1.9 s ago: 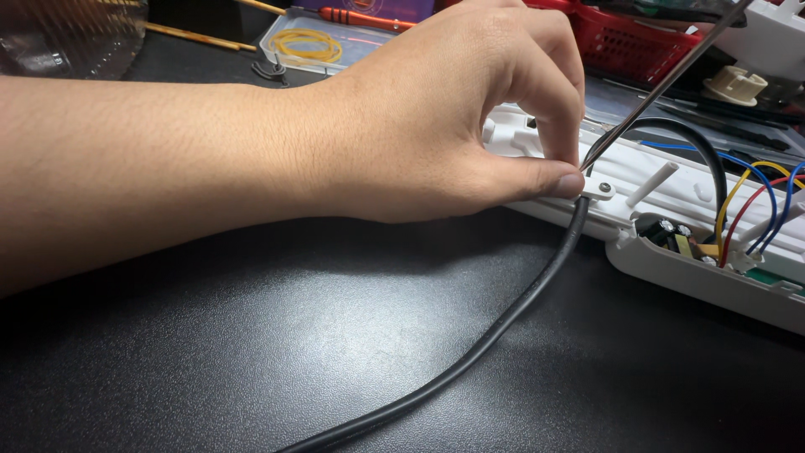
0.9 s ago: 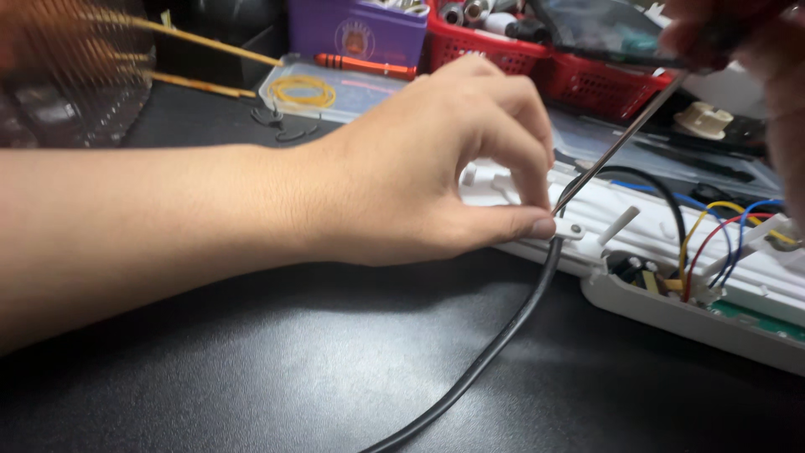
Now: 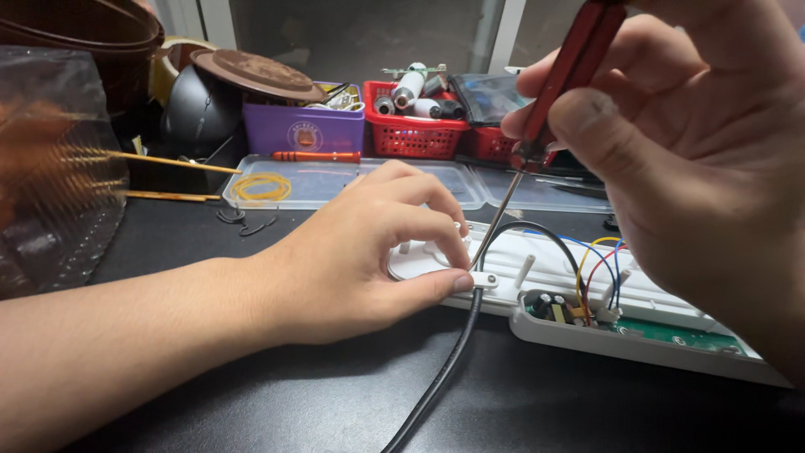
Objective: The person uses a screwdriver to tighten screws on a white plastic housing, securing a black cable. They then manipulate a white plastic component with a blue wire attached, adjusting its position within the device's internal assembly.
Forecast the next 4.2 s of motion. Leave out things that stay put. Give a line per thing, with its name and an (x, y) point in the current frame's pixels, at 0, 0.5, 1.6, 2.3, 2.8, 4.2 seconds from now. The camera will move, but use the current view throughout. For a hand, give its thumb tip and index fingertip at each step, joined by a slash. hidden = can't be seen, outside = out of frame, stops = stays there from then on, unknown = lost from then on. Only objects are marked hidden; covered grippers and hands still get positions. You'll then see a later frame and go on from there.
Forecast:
red-handled screwdriver: (525, 164) (560, 150) (565, 157) (553, 173) (546, 173) (544, 173)
left hand: (470, 286)/(460, 283) (467, 285)/(461, 281) (468, 287)/(459, 282) (468, 287)/(462, 283) (470, 288)/(461, 283) (472, 292)/(490, 280)
right hand: (561, 98)/outside (615, 72)/(583, 61) (628, 80)/(639, 7) (606, 108)/(580, 64) (588, 115)/(601, 1) (559, 123)/(601, 15)

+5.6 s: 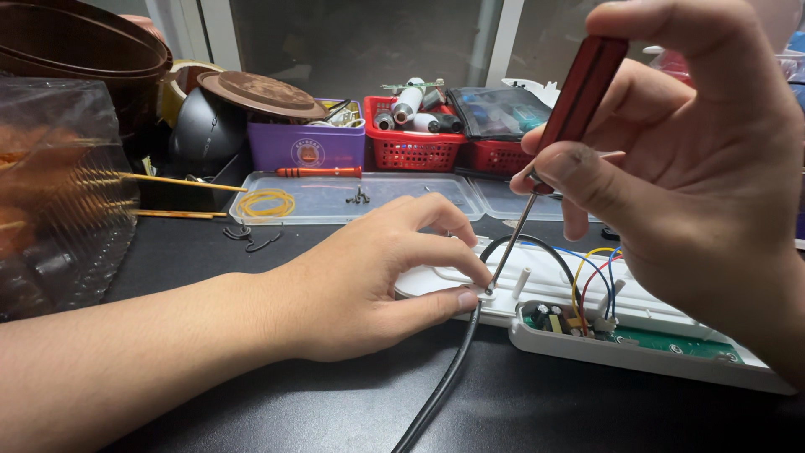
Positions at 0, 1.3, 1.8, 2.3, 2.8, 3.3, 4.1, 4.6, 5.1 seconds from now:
red-handled screwdriver: (536, 191) (584, 170) (587, 174) (590, 178) (593, 182) (567, 174) (556, 195) stops
small metal screw: (488, 292) (474, 278) stops
left hand: (472, 301)/(488, 293) (466, 318)/(490, 292) (472, 314)/(491, 286) (453, 302)/(476, 280) (448, 285)/(474, 271) (448, 246)/(453, 219) (438, 249)/(466, 239) (438, 253)/(467, 239) (442, 257)/(461, 237)
right hand: (533, 156)/(600, 37) (609, 109)/(617, 85) unknown

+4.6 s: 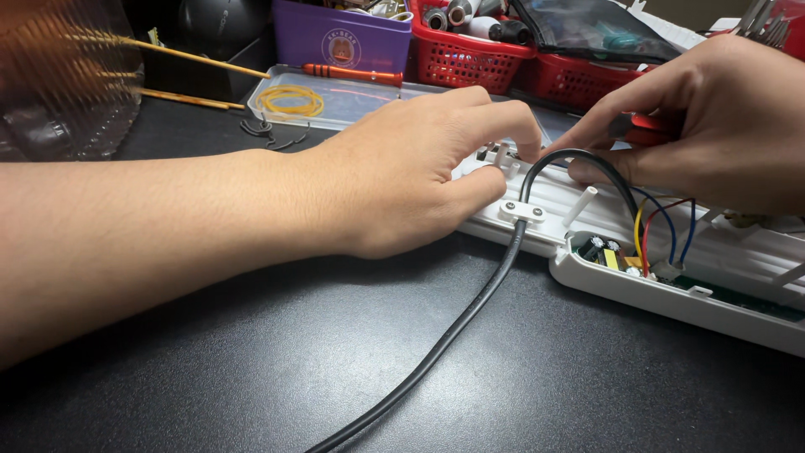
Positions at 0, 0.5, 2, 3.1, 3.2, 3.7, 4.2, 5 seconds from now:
red-handled screwdriver: (644, 130) (645, 127) (642, 130) (647, 127) (647, 127) (649, 123) (574, 95) (499, 67)
right hand: (571, 176)/(557, 168) (570, 173)/(562, 171) (570, 173)/(558, 170) (572, 173)/(555, 170) (573, 172)/(556, 167) (578, 161)/(552, 165) (638, 27)/(607, 23) (491, 98)/(496, 104)

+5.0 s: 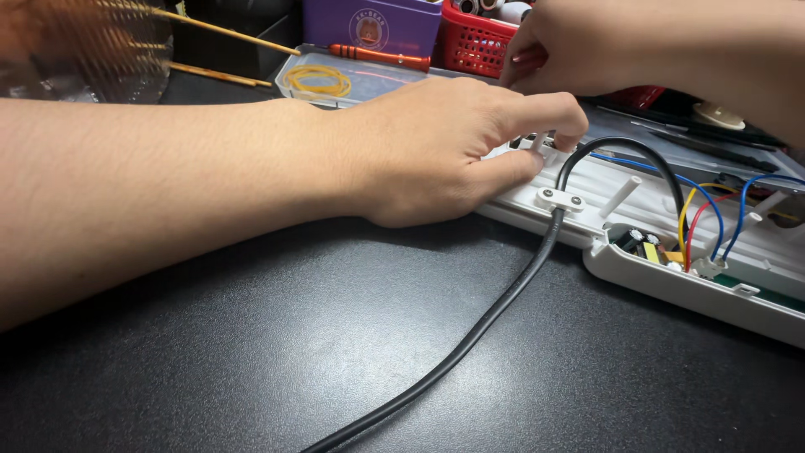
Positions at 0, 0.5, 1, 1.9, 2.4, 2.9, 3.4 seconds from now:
red-handled screwdriver: (528, 59) (612, 19) (615, 32) (622, 62) (619, 69) (623, 92) (625, 87)
left hand: (531, 164)/(563, 149) (518, 156)/(561, 151) (517, 162)/(565, 154) (517, 152)/(542, 143) (510, 155)/(558, 145) (516, 157)/(564, 148) (516, 156)/(563, 150)
right hand: (518, 91)/(522, 98) (598, 81)/(600, 77) unknown

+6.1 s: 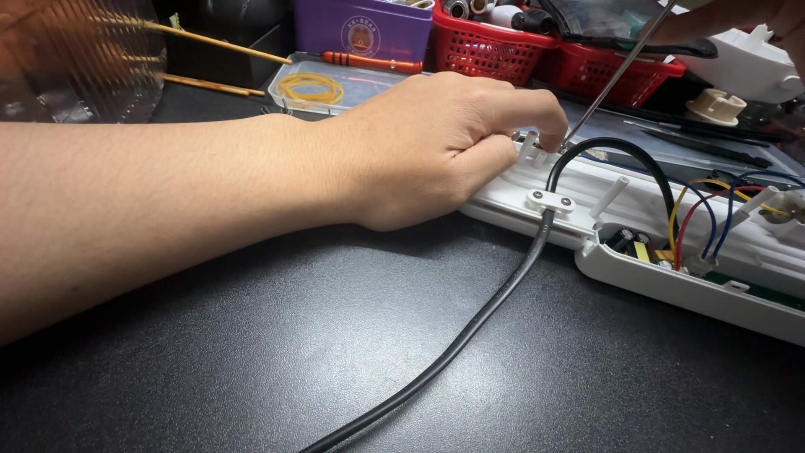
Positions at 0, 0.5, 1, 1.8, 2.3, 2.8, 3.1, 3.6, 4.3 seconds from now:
red-handled screwdriver: hidden hidden (665, 13) (661, 8) (663, 13) (653, 5) (653, 7) (656, 5) (648, 4)
left hand: (505, 146)/(551, 151) (505, 151)/(551, 155) (501, 157)/(551, 154) (491, 157)/(541, 155) stops

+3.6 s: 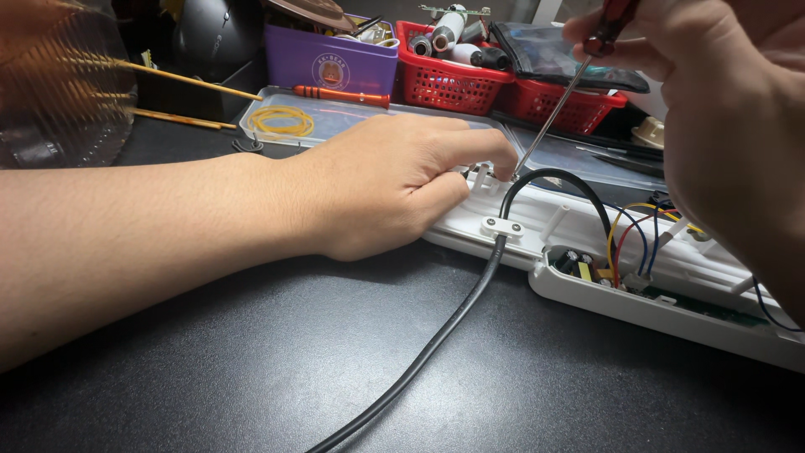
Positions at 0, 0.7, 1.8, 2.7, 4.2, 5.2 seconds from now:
right hand: outside/(593, 10) outside outside (608, 3)/outside outside outside

